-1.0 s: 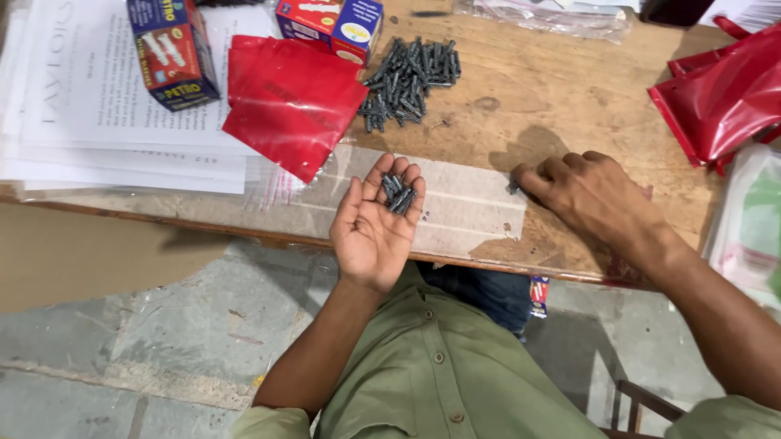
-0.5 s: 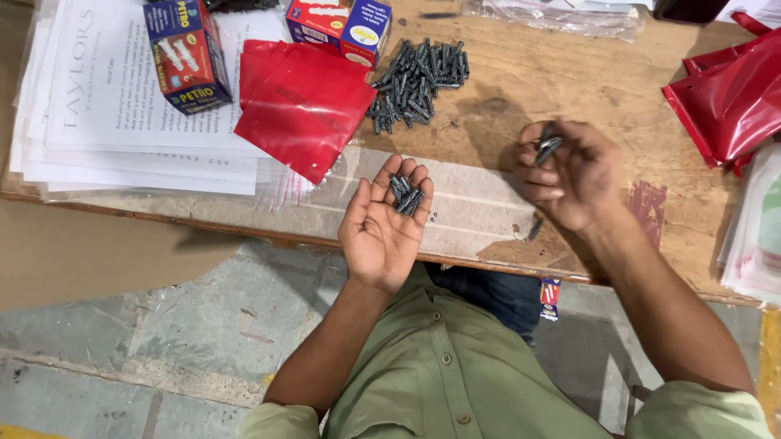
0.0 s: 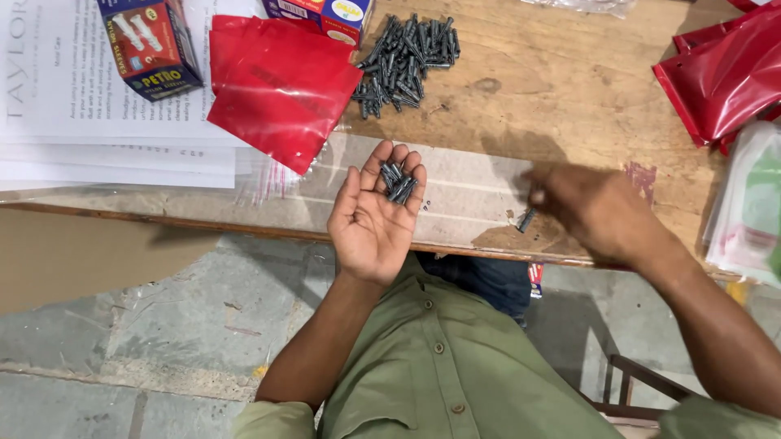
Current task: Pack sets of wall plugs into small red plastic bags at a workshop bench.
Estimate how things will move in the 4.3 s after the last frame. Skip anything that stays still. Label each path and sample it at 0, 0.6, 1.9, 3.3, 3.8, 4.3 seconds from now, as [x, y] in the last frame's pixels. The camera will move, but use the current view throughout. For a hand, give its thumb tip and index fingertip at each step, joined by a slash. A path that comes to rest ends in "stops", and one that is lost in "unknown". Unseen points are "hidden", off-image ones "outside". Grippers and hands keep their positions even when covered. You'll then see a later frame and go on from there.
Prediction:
bunch of grey wall plugs: [398, 182] [401, 183] [410, 179] [477, 155] stops
bunch of grey wall plugs: [565, 143] [596, 163] [524, 120] [571, 141] stops
single grey wall plug: [526, 221] [611, 136] hidden [604, 112] stops
left hand: [350, 170]/[386, 148] [354, 171]/[391, 150] [369, 167]/[402, 146] [431, 133]/[477, 115] stops
right hand: [536, 201]/[526, 177] [627, 137]/[593, 157] [521, 101]/[514, 112] [605, 137]/[563, 88] [609, 143]/[565, 89] [597, 153]/[569, 89]

